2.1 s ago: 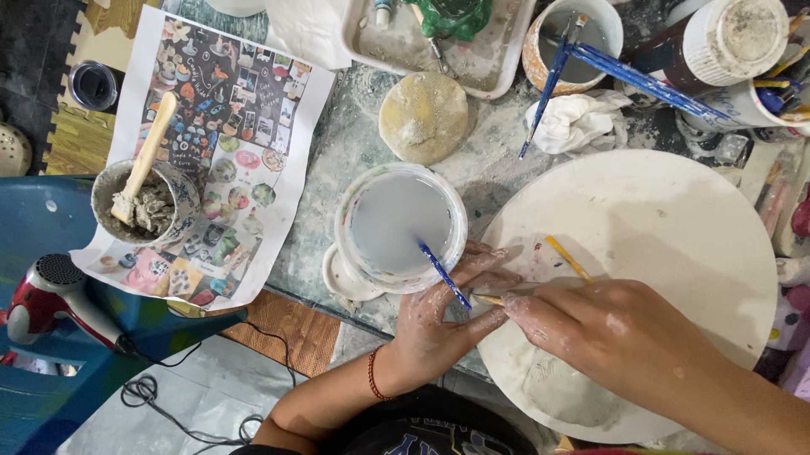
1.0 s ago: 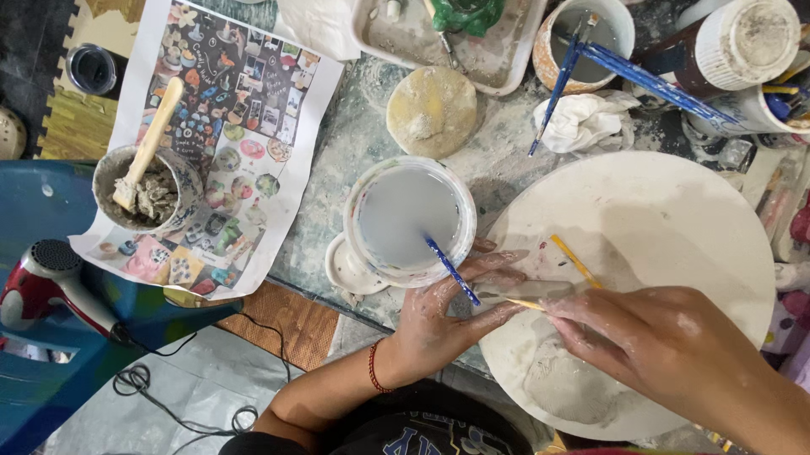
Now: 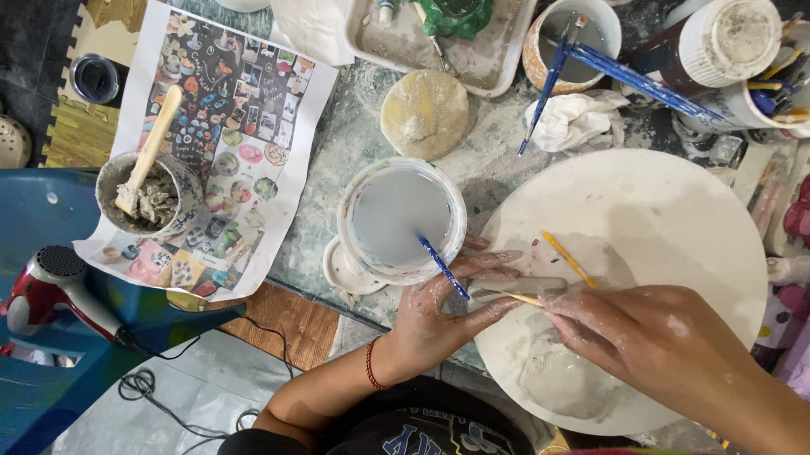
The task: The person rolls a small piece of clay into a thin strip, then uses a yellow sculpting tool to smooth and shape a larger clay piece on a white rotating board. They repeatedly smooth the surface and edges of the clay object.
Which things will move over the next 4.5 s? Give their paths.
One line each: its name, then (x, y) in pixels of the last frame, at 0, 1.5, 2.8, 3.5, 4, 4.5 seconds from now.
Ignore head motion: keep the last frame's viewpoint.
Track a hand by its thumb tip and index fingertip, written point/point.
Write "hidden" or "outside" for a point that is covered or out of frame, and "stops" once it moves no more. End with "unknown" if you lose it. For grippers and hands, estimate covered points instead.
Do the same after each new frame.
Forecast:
thin gray clay strip: (516, 292) (516, 294) (522, 297) (529, 299) (536, 298) (538, 299)
yellow sculpting tool: (532, 301) (544, 302) (546, 303) (561, 307) (576, 312) (569, 309)
left hand: (511, 305)/(501, 260) (524, 309)/(534, 254) (530, 312)/(532, 264) (537, 312)/(532, 268) (533, 312)/(533, 266) (541, 317)/(547, 265)
right hand: (565, 336)/(558, 303) (582, 339)/(575, 302) (584, 345)/(568, 304) (596, 349)/(580, 305) (611, 351)/(614, 316) (604, 351)/(594, 314)

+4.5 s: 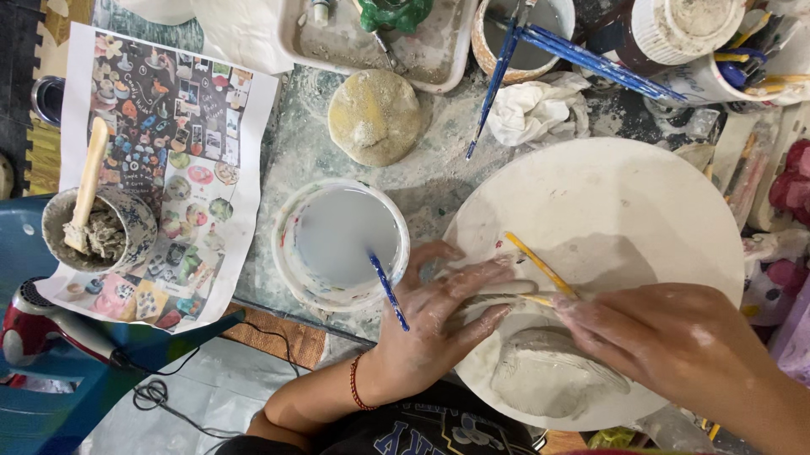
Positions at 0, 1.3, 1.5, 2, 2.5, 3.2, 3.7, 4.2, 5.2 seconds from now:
thin gray clay strip: (502, 300) (512, 298) (512, 298) (523, 293) (522, 295) (511, 301) (519, 299) (526, 296) (534, 384)
yellow sculpting tool: (543, 301) (556, 296) (557, 296) (568, 290) (566, 306) (519, 299) (536, 297) (662, 289) outside
left hand: (509, 316)/(506, 265) (509, 318)/(517, 261) (507, 314)/(516, 259) (514, 314)/(530, 283) (514, 311)/(522, 267) (511, 314)/(521, 281) (508, 315)/(528, 280) (500, 315)/(506, 291) (516, 408)/(520, 389)
right hand: (580, 342)/(567, 305) (590, 336)/(583, 304) (593, 329)/(583, 297) (594, 315)/(589, 287) (596, 339)/(588, 305) (587, 345)/(550, 307) (605, 343)/(567, 296) (650, 304)/(648, 284) (555, 388)/(561, 362)

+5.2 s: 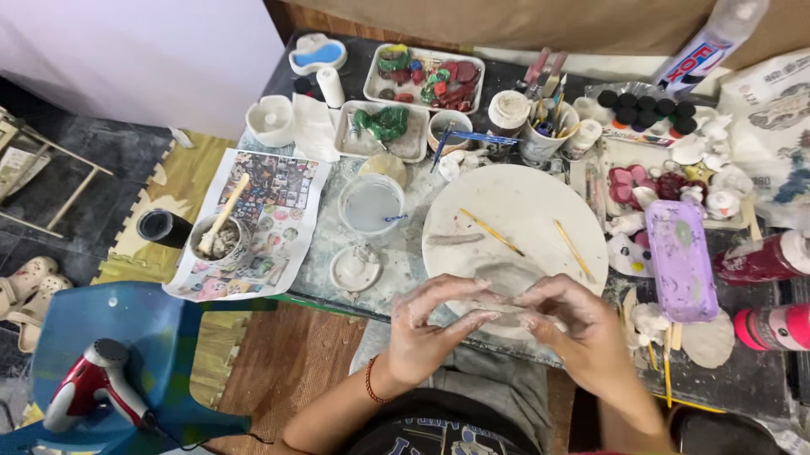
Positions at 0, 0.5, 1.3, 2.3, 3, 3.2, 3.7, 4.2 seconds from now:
thin gray clay strip: (501, 308) (514, 328) (477, 272) (525, 299) (504, 317) hidden hidden hidden
small clear spray bottle: (643, 321) (643, 321) (643, 321) (621, 422) (690, 372) stops
left hand: (487, 320)/(482, 286) (493, 341)/(483, 272) (453, 247)/(480, 270) (499, 254)/(569, 214) (484, 275)/(553, 230) (498, 293)/(568, 233) (463, 296)/(554, 238) (497, 253)/(577, 229)
right hand: (524, 324)/(525, 301) (528, 346)/(541, 329) (592, 291)/(644, 284) (572, 369)/(610, 366) (632, 310)/(739, 326) (493, 321)/(569, 265) (441, 312)/(426, 264) (441, 338)/(411, 291)

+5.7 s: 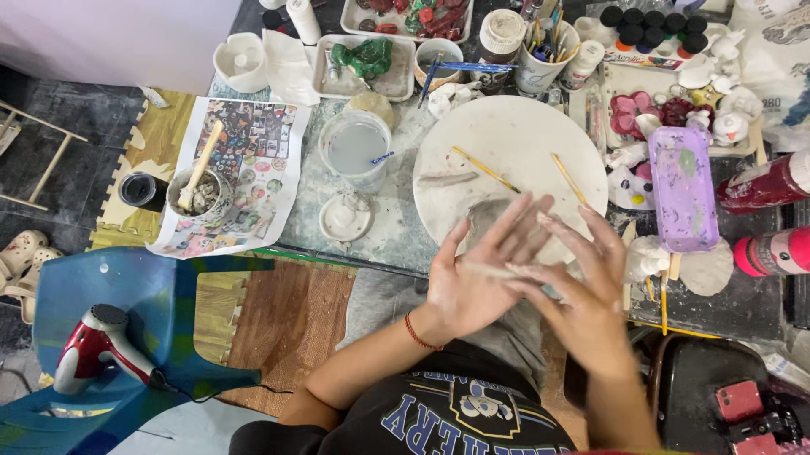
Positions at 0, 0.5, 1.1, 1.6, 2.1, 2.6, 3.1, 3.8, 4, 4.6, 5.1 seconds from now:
thin gray clay strip: (491, 270) hidden hidden hidden hidden hidden (491, 300) (487, 294) (489, 290) hidden hidden
left hand: (465, 215)/(531, 194) (492, 254)/(538, 225) (461, 267)/(517, 235) (510, 232)/(575, 236) (437, 260)/(497, 208) (445, 242)/(518, 220) (474, 233)/(545, 243) (468, 224)/(553, 229) (475, 228)/(552, 232) (433, 309)/(462, 236) (424, 336)/(418, 259)
right hand: (514, 286)/(518, 265) (455, 277)/(473, 198) (409, 304)/(420, 217) (400, 310)/(411, 219) (414, 299)/(433, 219) (413, 309)/(436, 220) (497, 295)/(482, 201) (522, 309)/(514, 272) (499, 300)/(505, 240) (408, 329)/(427, 236) (411, 342)/(410, 258)

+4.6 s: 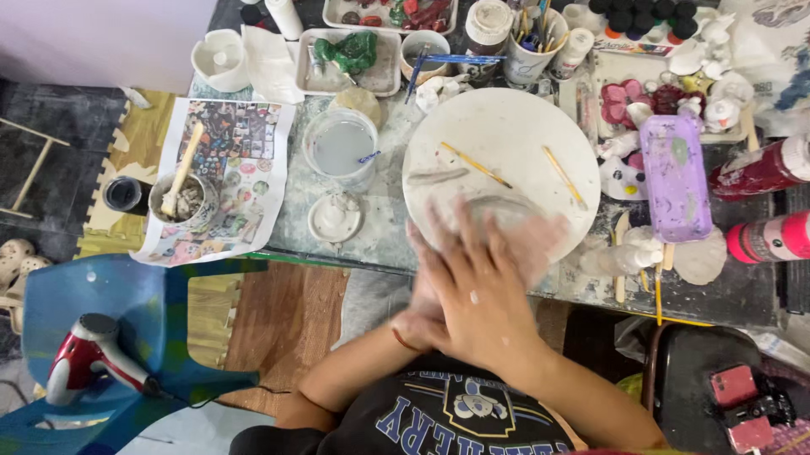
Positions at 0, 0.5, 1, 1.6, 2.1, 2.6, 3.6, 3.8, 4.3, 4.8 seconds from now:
thin gray clay strip: hidden hidden hidden (479, 300) (481, 306) (526, 304) (492, 262) (489, 265) stops
left hand: (423, 305)/(451, 228) (414, 332)/(406, 253) (434, 239)/(504, 222) (446, 227)/(527, 209) (484, 277)/(524, 217) (512, 317)/(526, 307) (456, 268)/(470, 247) (448, 267)/(467, 248) (447, 267)/(460, 245) (445, 268)/(464, 250)
right hand: (398, 326)/(414, 230) (403, 338)/(398, 252) (408, 336)/(416, 248) (510, 306)/(518, 267) (508, 299)/(512, 274) (533, 312)/(541, 294) (525, 276)/(523, 258) (526, 276)/(520, 255) (524, 279)/(525, 262) (523, 282)/(524, 265)

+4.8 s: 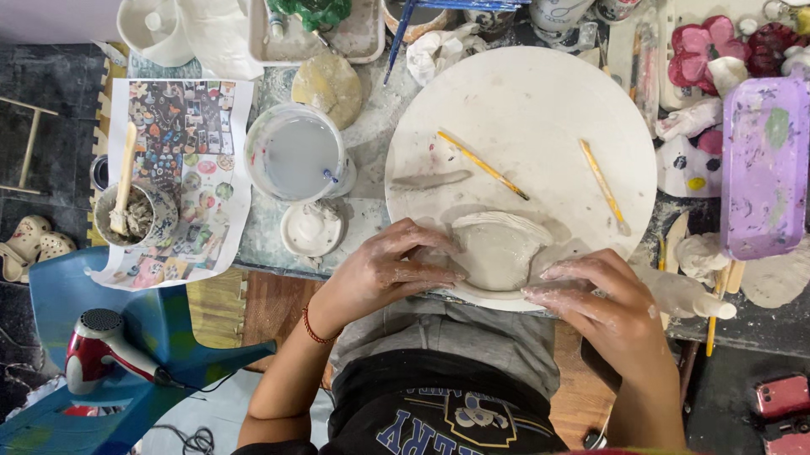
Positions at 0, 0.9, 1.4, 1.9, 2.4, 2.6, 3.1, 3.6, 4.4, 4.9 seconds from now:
thin gray clay strip: (491, 294) (490, 295) (494, 298) (513, 321) (504, 329) (495, 332) (509, 335) (466, 340) (407, 271) (433, 287)
yellow sculpting tool: (604, 186) (604, 186) (604, 186) (604, 186) (604, 186) (604, 186) (604, 186) (604, 186) (618, 214) (505, 297)
left hand: (438, 295)/(461, 278) (442, 298)/(458, 276) (464, 306)/(474, 282) (472, 330)/(488, 313) (476, 344)/(485, 320) (469, 346)/(478, 321) (472, 349)/(480, 328) (461, 269)/(542, 283) (431, 282)/(428, 257) (452, 295)/(440, 280)
right hand: (537, 306)/(539, 289) (531, 305)/(531, 283) (527, 308)/(531, 287) (547, 322)/(560, 307) (534, 348)/(543, 319) (527, 352)/(529, 329) (522, 352)/(527, 320) (513, 347)/(502, 314) (621, 216)/(632, 192) (502, 304)/(513, 294)

